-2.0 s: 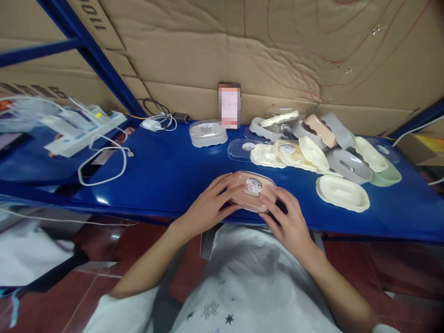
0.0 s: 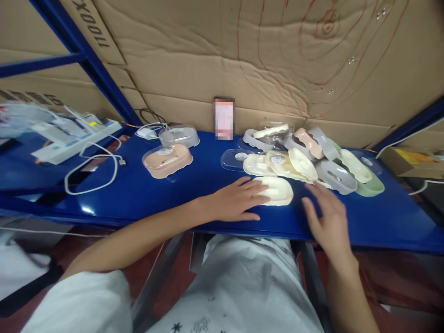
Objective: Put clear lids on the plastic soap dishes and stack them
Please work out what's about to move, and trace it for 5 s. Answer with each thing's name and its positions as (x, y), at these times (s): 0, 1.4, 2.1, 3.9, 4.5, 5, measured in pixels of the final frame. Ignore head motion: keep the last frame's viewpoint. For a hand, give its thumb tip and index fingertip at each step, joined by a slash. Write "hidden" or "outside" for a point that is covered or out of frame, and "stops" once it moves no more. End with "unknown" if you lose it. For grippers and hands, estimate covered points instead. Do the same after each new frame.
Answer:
cream soap dish tray: (273, 191) (248, 221) (248, 226) hidden hidden hidden
grey slotted soap dish: (336, 176) (248, 203) (248, 207) (249, 208) (248, 208) (244, 210)
cream soap dish tray: hidden (294, 207) (304, 205) stops
left hand: (258, 216)/(269, 199) (233, 224)/(241, 208) (233, 224)/(240, 210) (232, 225)/(241, 211) (232, 226)/(241, 213) (235, 227)/(230, 186)
right hand: (306, 201)/(307, 185) (288, 210)/(286, 196) (267, 230)/(261, 213) unknown

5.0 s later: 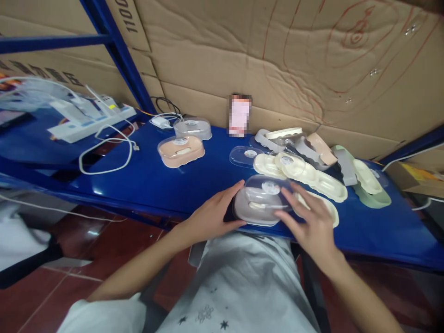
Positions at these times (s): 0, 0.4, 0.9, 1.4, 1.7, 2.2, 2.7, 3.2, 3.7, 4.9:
grey slotted soap dish: (255, 207) (254, 204) (208, 184) (184, 169) stops
clear lid with sticker: (267, 192) (254, 198) (207, 179) (183, 164) stops
cream soap dish tray: (321, 208) (321, 208) (317, 210) (272, 201) (262, 199) (260, 208) (249, 209) hidden hidden hidden
grey slotted soap dish: (345, 166) (345, 166) (345, 166) (345, 166) (345, 166) (351, 164) (266, 199) (253, 201) (249, 201) (241, 196)
clear lid with sticker: (245, 155) (245, 155) (245, 155) (245, 155) (245, 155) (245, 155) (245, 155) (245, 155) (244, 155) (244, 192)
left hand: (244, 223)/(244, 182) (242, 219)/(248, 188) (199, 200)/(198, 176) (188, 185)/(187, 162) (243, 223)/(251, 209) (240, 219)/(243, 215) (238, 217)/(246, 189) (240, 215)/(245, 198) (238, 218)/(239, 203) (237, 216)/(230, 176)
right hand: (278, 208)/(283, 186) (262, 218)/(264, 197) (291, 214)/(292, 198) (270, 226)/(262, 206) (332, 196)/(337, 180) (350, 183)/(356, 177) (284, 228)/(275, 216) (273, 224)/(262, 214) (258, 177)/(253, 159) (257, 213)/(244, 193)

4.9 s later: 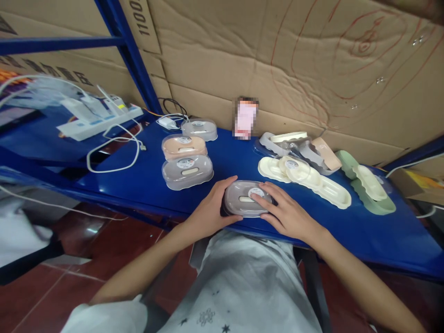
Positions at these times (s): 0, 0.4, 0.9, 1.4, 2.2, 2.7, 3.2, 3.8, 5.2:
grey slotted soap dish: (188, 172) (188, 172) (188, 172) (188, 172) (168, 169) stops
clear lid with sticker: (187, 166) (187, 166) (187, 166) (187, 166) (168, 164) stops
grey slotted soap dish: (247, 199) (247, 200) (247, 202) (248, 202) (221, 153) stops
clear lid with sticker: (249, 195) (249, 197) (249, 198) (250, 198) (221, 150) stops
cream soap dish tray: (273, 169) (273, 169) (273, 169) (273, 169) (273, 169) (274, 166) (256, 189) (253, 195) (236, 184)
cream soap dish tray: (289, 137) (289, 137) (289, 137) (289, 137) (289, 137) (289, 137) (289, 137) (289, 138) (277, 209)
clear lid with sticker: (294, 167) (294, 167) (294, 167) (294, 167) (294, 167) (303, 172) (298, 173) stops
left hand: (242, 218)/(237, 179) (242, 219)/(239, 181) (243, 221)/(243, 185) (244, 220)/(244, 186) (185, 179)/(184, 165) (266, 203)/(275, 179) (244, 206)/(249, 201) (240, 209)/(244, 203) (255, 232)/(261, 222)
right hand: (262, 216)/(250, 196) (264, 216)/(253, 196) (261, 218)/(251, 198) (258, 222)/(253, 197) (234, 166)/(238, 145) (303, 184)/(303, 166) (300, 187)/(297, 170) (302, 150)/(298, 140) (322, 174)/(321, 162)

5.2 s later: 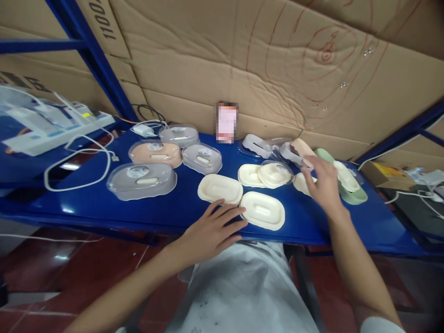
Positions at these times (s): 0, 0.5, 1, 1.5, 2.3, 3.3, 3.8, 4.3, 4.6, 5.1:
cream soap dish tray: (220, 190) (220, 190) (220, 190) (220, 190) (220, 190) (220, 190) (220, 190) (241, 215) (251, 231) (247, 221)
cream soap dish tray: (262, 210) (257, 222) hidden hidden hidden hidden hidden hidden hidden hidden
pink slotted soap dish: (305, 152) (297, 173) (258, 217) (259, 220) (258, 220) (254, 219) (253, 218) (246, 187) (201, 184) (204, 183)
clear lid with sticker: hidden hidden (280, 152) (280, 152) (273, 151) (257, 215) (258, 214) (250, 181) (203, 177) (206, 178)
left hand: (241, 236)/(247, 225) (239, 229)/(241, 228) (242, 231)/(248, 222) (240, 232)/(251, 224) (240, 233)/(250, 225) (243, 236)/(249, 213) (241, 234)/(248, 213) (236, 230)/(245, 223) (241, 240)/(252, 238) (242, 237)/(250, 233)
right hand: (301, 172)/(300, 161) (307, 197)/(302, 184) (274, 246)/(269, 230) (292, 159)/(289, 147) (273, 153)/(271, 143) (258, 240)/(254, 218) (259, 240)/(257, 216) (250, 206)/(249, 179) (205, 200)/(198, 182) (285, 199)/(283, 180)

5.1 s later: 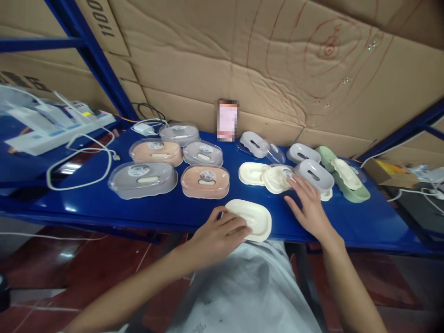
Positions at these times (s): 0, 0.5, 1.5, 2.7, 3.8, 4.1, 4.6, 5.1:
cream soap dish tray: (248, 219) (251, 204) hidden hidden hidden hidden hidden hidden
grey slotted soap dish: (314, 175) (312, 175) (256, 212) stops
clear lid with sticker: (280, 177) (280, 177) (280, 177) (280, 177) (277, 186) (254, 206) stops
cream soap dish tray: (277, 179) (277, 179) (277, 179) (273, 195) (289, 198) stops
left hand: (244, 235)/(251, 232) (244, 233)/(253, 215) (244, 230)/(246, 220) (244, 233)/(245, 222) (244, 231)/(245, 203) (245, 232)/(245, 202) (245, 231)/(246, 207) (244, 230)/(246, 207)
right hand: (286, 197)/(285, 178) (300, 187)/(303, 171) (265, 237)/(253, 226) (268, 205)/(266, 198) (286, 195)/(281, 180) (266, 229)/(264, 211) (264, 231)/(264, 213) (264, 232)/(264, 215)

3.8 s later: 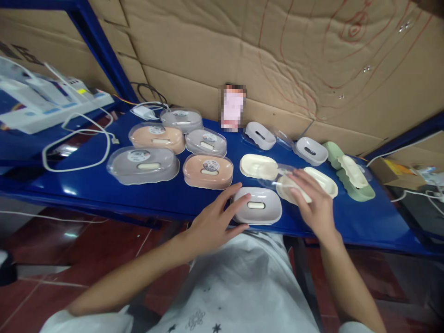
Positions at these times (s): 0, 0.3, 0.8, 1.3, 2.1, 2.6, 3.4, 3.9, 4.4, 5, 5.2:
pink slotted soap dish: (208, 171) (208, 171) (208, 171) (208, 171) (210, 159) (210, 154) stops
clear lid with sticker: (210, 166) (210, 166) (210, 166) (210, 166) (211, 154) (212, 150) stops
grey slotted soap dish: (257, 205) (257, 206) (256, 206) (257, 205) (230, 199) (207, 183) stops
clear lid with sticker: (286, 179) (260, 199) (259, 201) (260, 201) (233, 193) (209, 178) stops
cream soap dish tray: (292, 191) (292, 191) (292, 191) (292, 191) (292, 191) (292, 191) (298, 193) (285, 186) (282, 185) (279, 178) (280, 161)
cream soap dish tray: (259, 166) (259, 166) (259, 166) (259, 166) (259, 166) (259, 167) (258, 205) (260, 210) stops
left hand: (246, 223)/(249, 196) (247, 224)/(249, 195) (247, 223)/(249, 200) (246, 223)/(250, 199) (200, 189)/(209, 172) (210, 198)/(217, 199) (240, 223)/(254, 224) (244, 225)/(253, 220) (243, 227)/(251, 225) stops
right hand: (291, 189)/(287, 174) (268, 222)/(268, 204) (266, 224)/(268, 207) (266, 226)/(267, 208) (239, 220)/(236, 199) (259, 187)/(256, 172) (305, 215)/(301, 204) (293, 205)/(287, 196) (293, 205)/(288, 192) (289, 197)/(283, 185) (302, 169)/(300, 158)

